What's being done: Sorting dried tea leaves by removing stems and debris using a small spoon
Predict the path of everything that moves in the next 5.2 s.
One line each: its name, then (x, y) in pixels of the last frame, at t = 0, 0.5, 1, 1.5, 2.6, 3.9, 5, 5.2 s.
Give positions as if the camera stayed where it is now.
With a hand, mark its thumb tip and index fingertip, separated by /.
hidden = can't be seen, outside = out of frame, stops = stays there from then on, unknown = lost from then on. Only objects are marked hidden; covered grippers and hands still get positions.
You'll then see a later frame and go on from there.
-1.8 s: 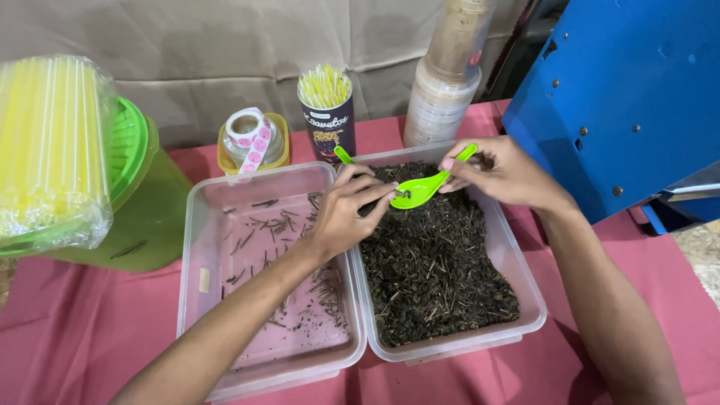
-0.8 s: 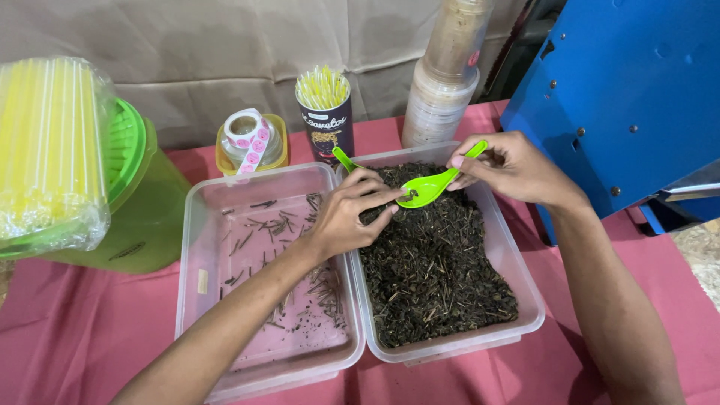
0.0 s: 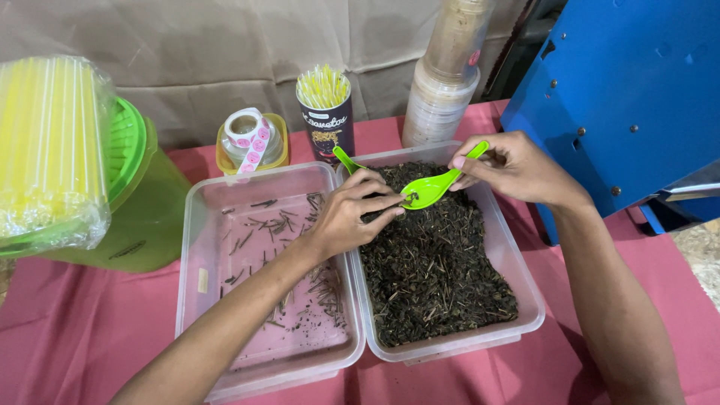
green plastic spoon: (441, 183) (441, 183) (437, 186) (435, 173) (384, 200) (423, 208) (425, 156) (401, 171)
left hand: (400, 208)/(406, 200) (397, 209)/(398, 192) (395, 205)/(391, 202) (392, 202)/(392, 196) (353, 208)/(359, 208) (375, 238)/(371, 226) (375, 178)/(356, 211) (379, 179)/(359, 213)
right hand: (456, 166)/(446, 170) (456, 166)/(448, 171) (453, 173)/(444, 174) (457, 189)/(439, 178) (400, 186)/(391, 186) (427, 191)/(431, 187) (449, 168)/(429, 153) (420, 176)/(393, 162)

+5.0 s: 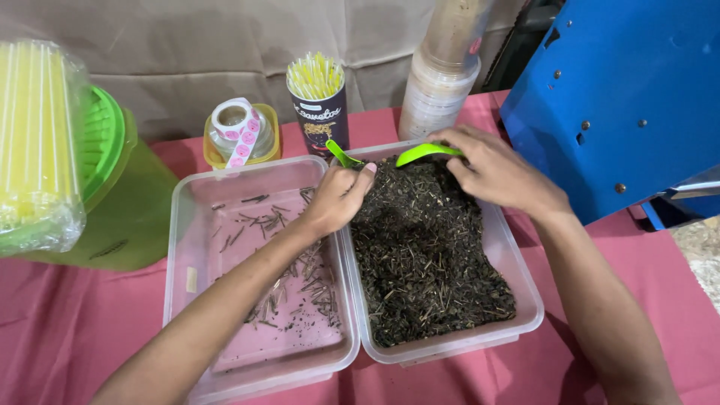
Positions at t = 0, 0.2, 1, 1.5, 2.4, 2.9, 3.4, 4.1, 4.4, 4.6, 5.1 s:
green plastic spoon: (423, 151) (399, 166) (422, 276) (420, 197) (448, 203) (434, 150) (454, 180) (448, 158) (444, 150) (440, 155) (432, 171)
left hand: (372, 173)/(352, 208) (376, 174)/(355, 210) (376, 178)/(351, 212) (377, 178)/(352, 214) (380, 181)/(351, 214) (384, 187)/(355, 214) (387, 193)/(356, 217) (392, 198)/(356, 215) stops
right hand: (449, 163)/(428, 147) (418, 171)/(391, 157) (432, 275)/(405, 277) (433, 203)/(412, 192) (450, 225)/(438, 203) (438, 154)/(426, 144) (461, 202)/(443, 173) (454, 155)/(454, 147) (451, 154)/(444, 144) (444, 163)/(435, 154) (426, 164)/(424, 158)

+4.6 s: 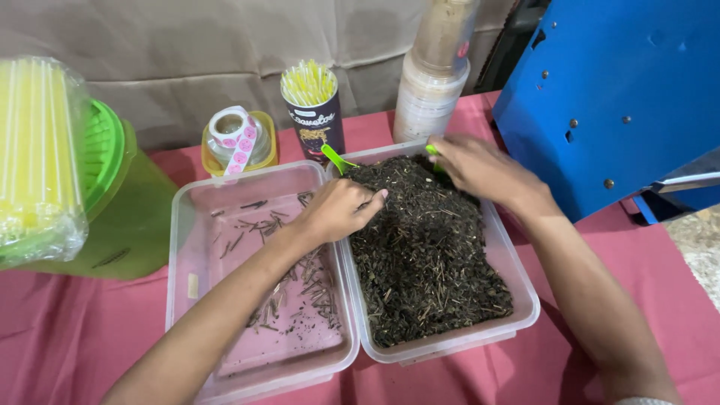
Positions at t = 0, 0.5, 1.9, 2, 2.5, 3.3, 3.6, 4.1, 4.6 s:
green plastic spoon: (434, 158) (425, 173) (436, 304) (428, 302) (413, 245) (424, 320) (418, 322) (403, 285) (419, 215)
left hand: (384, 202)/(353, 220) (385, 203)/(354, 223) (381, 200)/(362, 211) (380, 200)/(362, 211) (378, 200)/(361, 214) (380, 196)/(360, 209) (381, 202)/(361, 213) (380, 197)/(359, 210) (376, 191)/(363, 206)
right hand: (438, 166)/(429, 157) (419, 167)/(417, 161) (424, 306)/(438, 305) (413, 306)/(429, 304) (410, 239)/(410, 241) (427, 319)/(420, 302) (433, 309)/(405, 313) (419, 279)/(410, 286) (441, 213)/(415, 209)

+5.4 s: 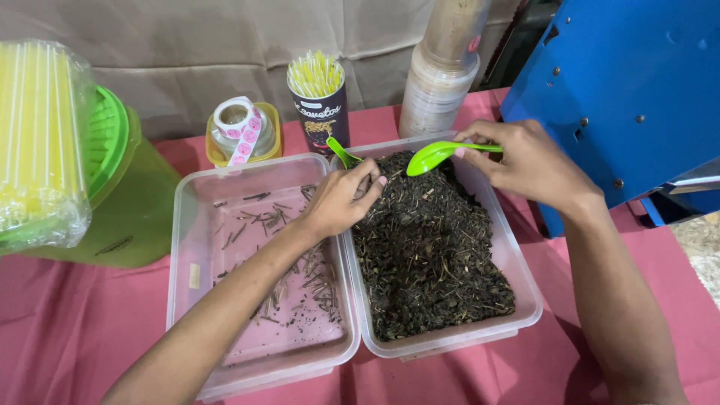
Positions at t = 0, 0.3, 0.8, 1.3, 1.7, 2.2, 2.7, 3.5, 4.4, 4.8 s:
green plastic spoon: (443, 152) (464, 135) (428, 151) (428, 145) (427, 148) (419, 155) (488, 182) (439, 193) (430, 159) (421, 170)
left hand: (381, 188)/(371, 191) (386, 192)/(385, 175) (381, 186)/(389, 172) (381, 187)/(390, 172) (381, 188)/(388, 177) (378, 186)/(386, 177) (385, 190)/(394, 172) (380, 187)/(385, 181) (383, 184)/(387, 181) (387, 190)/(390, 185)
right hand: (459, 156)/(452, 141) (474, 129)/(474, 122) (434, 132)/(438, 137) (438, 127)/(441, 138) (437, 129)/(440, 138) (425, 146)/(426, 149) (487, 145)/(505, 150) (429, 169)/(442, 179) (434, 139)/(437, 148) (426, 147)/(425, 164)

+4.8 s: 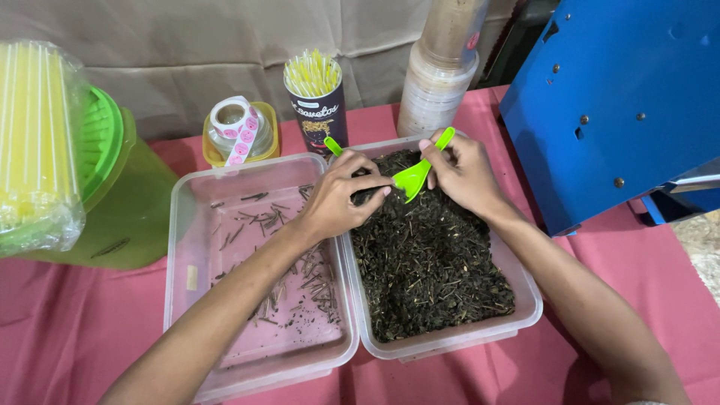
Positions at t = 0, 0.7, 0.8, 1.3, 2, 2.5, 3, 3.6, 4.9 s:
green plastic spoon: (421, 170) (427, 155) (426, 154) (426, 155) (425, 158) stops
right hand: (425, 147)/(424, 163) (439, 129)/(431, 142) (438, 130)/(430, 143) (438, 131)/(429, 145) (437, 134)/(428, 145) (433, 139)/(425, 149) (437, 135)/(428, 147) (438, 135)/(430, 146) (434, 142)/(426, 151)

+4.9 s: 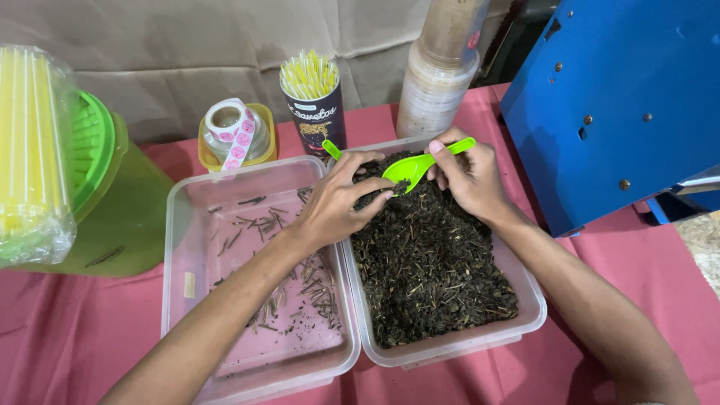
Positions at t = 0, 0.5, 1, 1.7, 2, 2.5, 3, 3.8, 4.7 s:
green plastic spoon: (423, 164) (423, 163) (424, 161) (425, 159) (427, 158) (431, 147) (428, 159) (417, 179) (432, 155)
right hand: (434, 144)/(425, 153) (433, 143)/(426, 153) (436, 142)/(427, 150) (439, 139)/(430, 146) (441, 138)/(432, 146) (453, 131)/(443, 138) (436, 142)/(437, 153) (417, 157)/(422, 169) (450, 127)/(439, 142)

